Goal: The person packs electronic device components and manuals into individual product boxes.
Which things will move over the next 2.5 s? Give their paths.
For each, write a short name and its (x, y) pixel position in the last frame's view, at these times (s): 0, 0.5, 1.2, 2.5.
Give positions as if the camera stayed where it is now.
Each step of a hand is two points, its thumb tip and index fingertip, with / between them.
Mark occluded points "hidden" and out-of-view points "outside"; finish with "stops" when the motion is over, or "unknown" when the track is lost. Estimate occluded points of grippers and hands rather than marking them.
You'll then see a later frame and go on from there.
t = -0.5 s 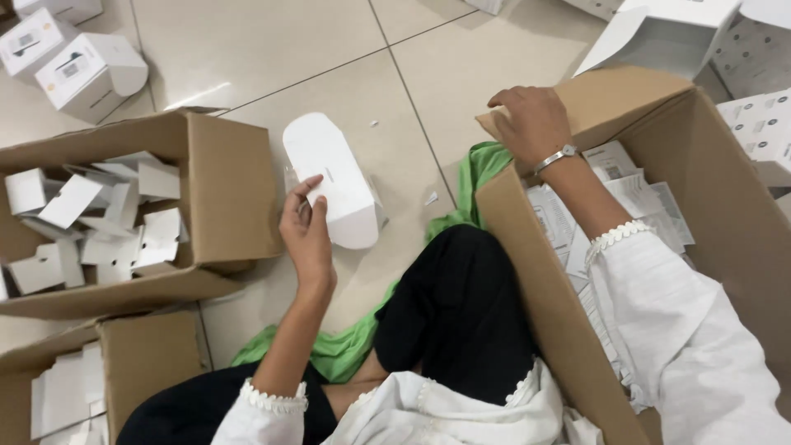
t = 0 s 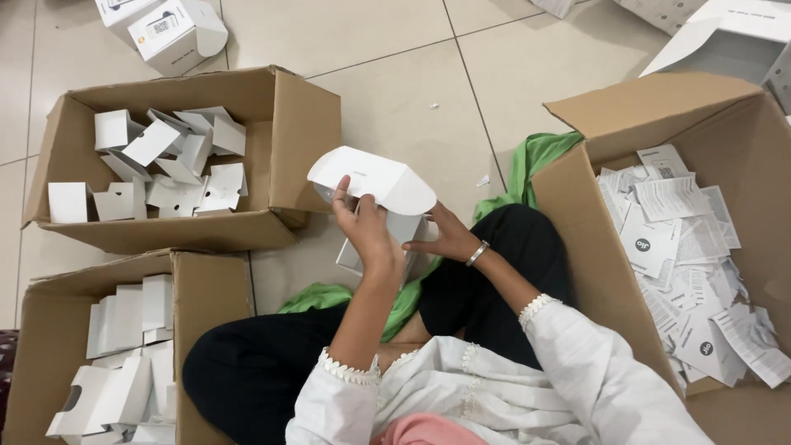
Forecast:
white product box with flap lid: (378, 213) (410, 209) (388, 206) (385, 207)
white paper manual with round black logo: (648, 242) (648, 242) (648, 242) (622, 227)
left hand: (371, 196)/(348, 177) (374, 236)/(371, 213) (413, 271)/(402, 251) (617, 200)/(584, 189)
right hand: (405, 247)/(413, 192) (443, 190)/(443, 200) (429, 209)/(433, 184) (634, 229)/(652, 225)

